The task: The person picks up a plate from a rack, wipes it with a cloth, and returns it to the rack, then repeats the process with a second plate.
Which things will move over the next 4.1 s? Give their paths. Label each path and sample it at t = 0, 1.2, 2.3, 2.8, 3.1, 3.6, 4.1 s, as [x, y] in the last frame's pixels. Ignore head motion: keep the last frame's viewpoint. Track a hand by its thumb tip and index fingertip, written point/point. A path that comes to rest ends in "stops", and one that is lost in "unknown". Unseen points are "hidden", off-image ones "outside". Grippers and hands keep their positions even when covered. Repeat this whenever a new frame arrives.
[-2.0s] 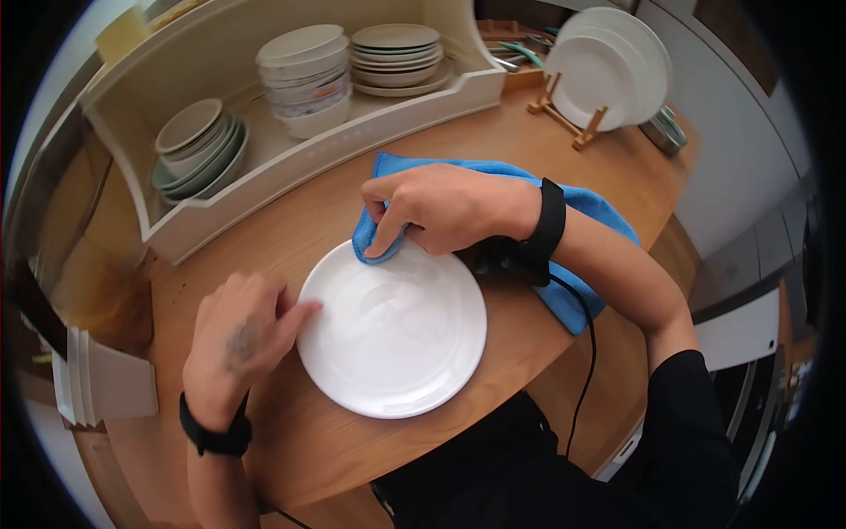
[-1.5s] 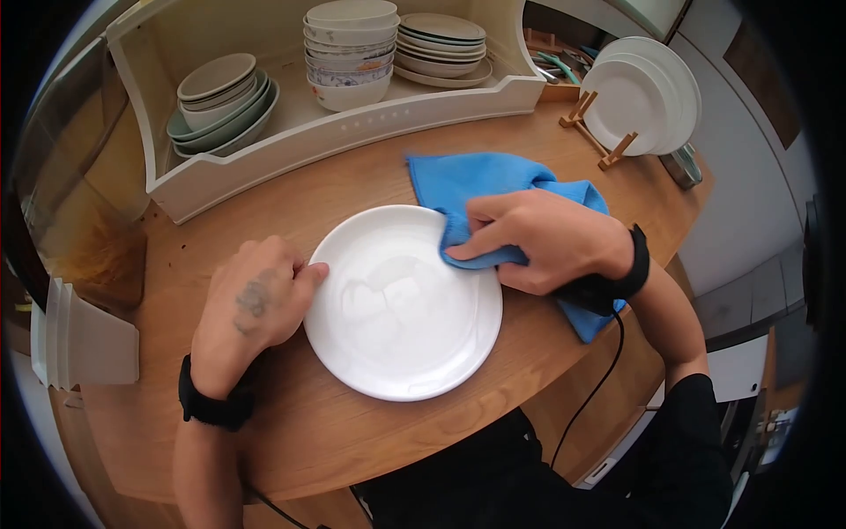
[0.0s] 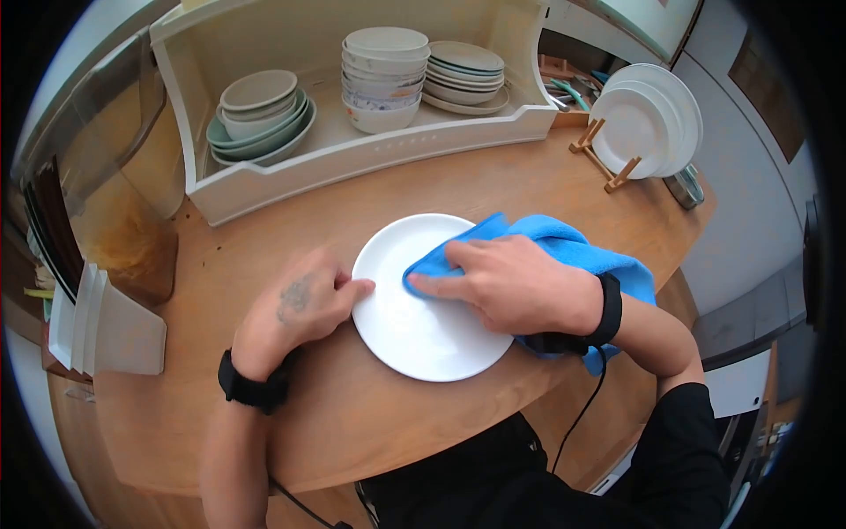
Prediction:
small white plate: [434, 298] [444, 275] [635, 110] [621, 137] stops
wide-rimmed white plate: [629, 132] [629, 132] [629, 132] [629, 132] [629, 132] [662, 88] [577, 135]
blue cloth: [549, 245] [601, 205] stops
left hand: [370, 283]/[335, 304] [388, 270]/[369, 301] [428, 237]/[402, 228] [415, 237]/[396, 230] [401, 232]/[381, 227] [405, 237]/[384, 229] [419, 199]/[406, 187]
right hand: [470, 297]/[419, 280] [528, 224]/[528, 234] [660, 90]/[661, 91] [640, 109]/[643, 111] [657, 106]/[660, 112] [671, 96]/[676, 102] [619, 115]/[621, 130]

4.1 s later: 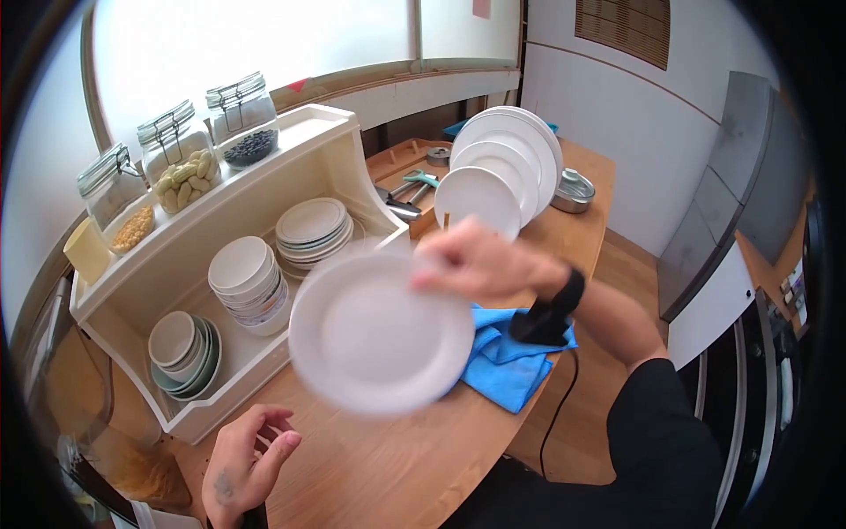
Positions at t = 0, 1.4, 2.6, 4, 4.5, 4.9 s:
wide-rimmed white plate: [381, 331] [360, 462] [358, 457] [374, 471] [362, 479] [361, 467]
blue cloth: [502, 354] [423, 362] [420, 355] [416, 359] [384, 383] [384, 359]
left hand: [296, 432]/[289, 419] [311, 437]/[299, 435] [320, 430]/[305, 421] [339, 484]/[312, 492] [344, 492]/[312, 491] [347, 490]/[316, 491]
right hand: [414, 284]/[430, 281] [368, 348]/[359, 335] [361, 420]/[353, 414] [362, 425]/[361, 417] [338, 465]/[333, 459] [354, 428]/[349, 423]

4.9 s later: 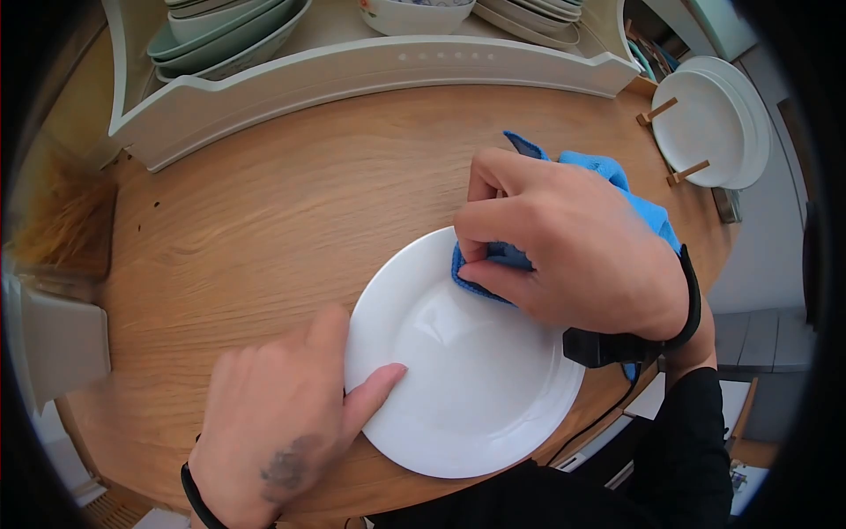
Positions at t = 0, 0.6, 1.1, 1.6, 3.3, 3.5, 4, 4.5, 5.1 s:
blue cloth: [601, 183] [601, 220] [605, 204] [603, 174] [617, 218] [613, 221] [625, 193] [621, 191] [626, 197]
left hand: [393, 377]/[330, 355] [397, 374]/[332, 357] [393, 380]/[331, 359] [397, 379]/[335, 360] [402, 378]/[329, 368] stops
right hand: [486, 262]/[493, 250] [437, 312]/[452, 296] [513, 328]/[460, 301] [548, 286]/[486, 283] [578, 252]/[563, 273] [572, 250]/[553, 268] [587, 303]/[556, 304] [575, 304]/[546, 296] [559, 308]/[546, 292]

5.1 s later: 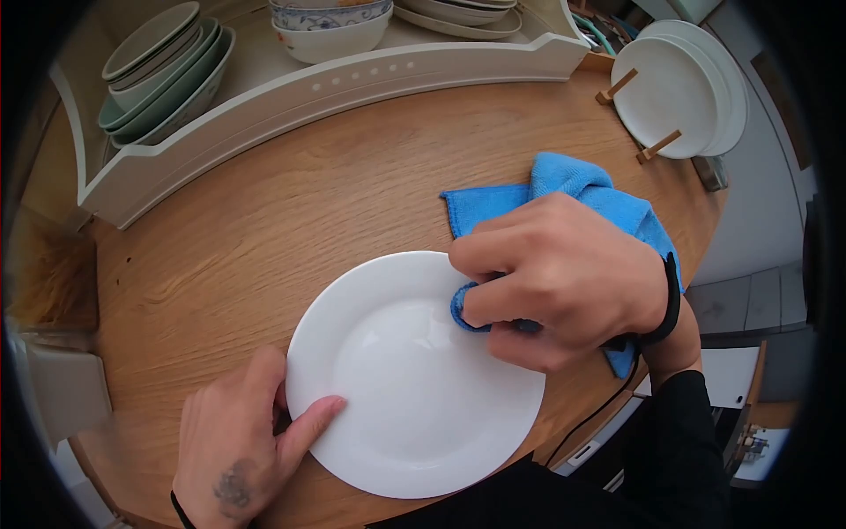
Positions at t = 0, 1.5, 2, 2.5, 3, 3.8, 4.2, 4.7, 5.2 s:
wide-rimmed white plate: [415, 374] [418, 372] [417, 372] [419, 371] [418, 369] [428, 364] [423, 361] [411, 355] [404, 351]
blue cloth: [568, 192] [550, 228] [549, 230] [567, 243] [566, 241] [593, 175] [581, 172] [553, 241] [557, 229]
left hand: [342, 403]/[277, 399] [344, 406]/[277, 405] [344, 406]/[276, 405] [344, 406]/[277, 407] [343, 408]/[276, 411] [377, 458]/[356, 379] [394, 501]/[438, 405] [386, 484]/[404, 384] [394, 485]/[389, 386]
right hand: [505, 322]/[484, 308] [506, 280]/[470, 283] [511, 268]/[472, 285] [549, 283]/[504, 308] [531, 278]/[492, 297] [499, 281]/[470, 284] [490, 274]/[462, 272] [533, 277]/[494, 289] [515, 264]/[471, 269]

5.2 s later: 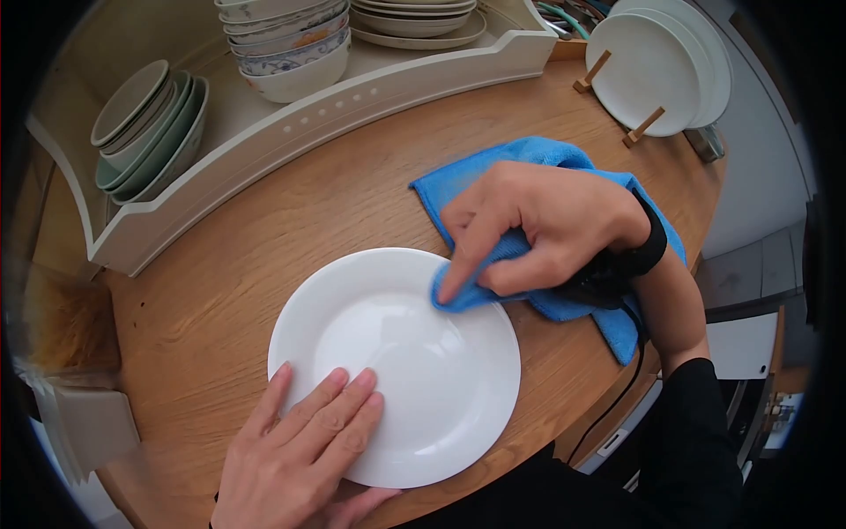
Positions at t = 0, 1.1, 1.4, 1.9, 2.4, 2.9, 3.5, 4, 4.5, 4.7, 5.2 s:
blue cloth: [526, 238] [560, 186] [556, 183] [535, 239] [544, 250] [542, 256] [539, 254] [542, 251] [535, 246] [539, 251] [548, 183]
left hand: [395, 491]/[379, 401] [390, 489]/[384, 397] [388, 489]/[379, 398] [390, 485]/[384, 399] [382, 480]/[386, 400] [380, 479]/[383, 402] [385, 482]/[384, 403] [385, 482]/[388, 400] [380, 486]/[381, 410] [368, 486]/[385, 420] [375, 485]/[391, 424]
right hand: [486, 278]/[444, 287] [471, 305]/[435, 296] [502, 318]/[481, 320] [499, 274]/[460, 292] [470, 259]/[430, 267] [462, 259]/[421, 265] [490, 298]/[448, 305] [486, 287]/[450, 289] [494, 291]/[455, 297] [449, 256]/[416, 254] [440, 294]/[389, 291]

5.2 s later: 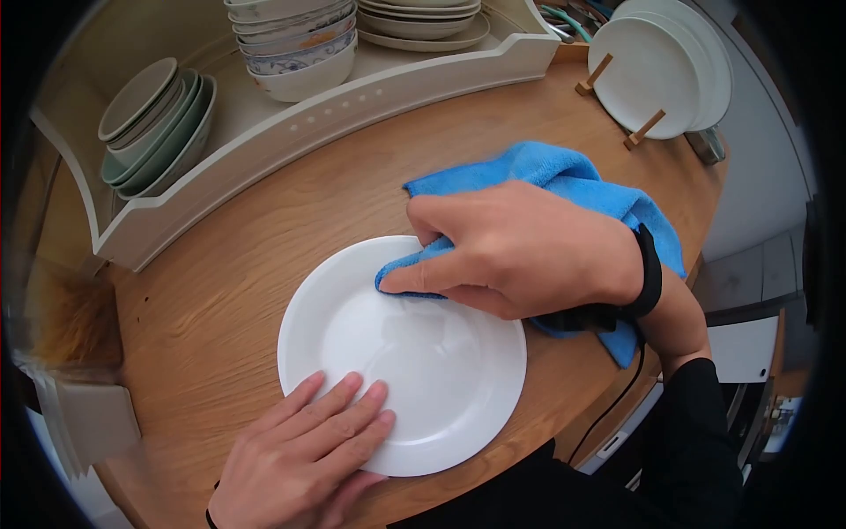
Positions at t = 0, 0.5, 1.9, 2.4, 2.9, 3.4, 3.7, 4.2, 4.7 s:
wide-rimmed white plate: [402, 354] [401, 356] [373, 323] [375, 322] [370, 325] [381, 329] stops
blue cloth: [549, 183] [553, 177] [526, 238] [526, 248] [548, 207] [562, 178] [561, 179] [559, 211] [533, 251]
left hand: [376, 479]/[394, 417] [378, 480]/[391, 420] [383, 450]/[356, 393] [385, 448]/[358, 395] [393, 445]/[364, 396] [393, 453]/[379, 411] [394, 452]/[380, 416] [394, 448]/[378, 414] [383, 448]/[374, 413]
right hand: [443, 290]/[393, 286] [479, 266]/[450, 276] [482, 279]/[447, 287] [492, 292]/[471, 292] [486, 351]/[454, 350] [479, 275]/[452, 271] [475, 261]/[440, 256] [494, 352]/[482, 352] [454, 235]/[423, 223]

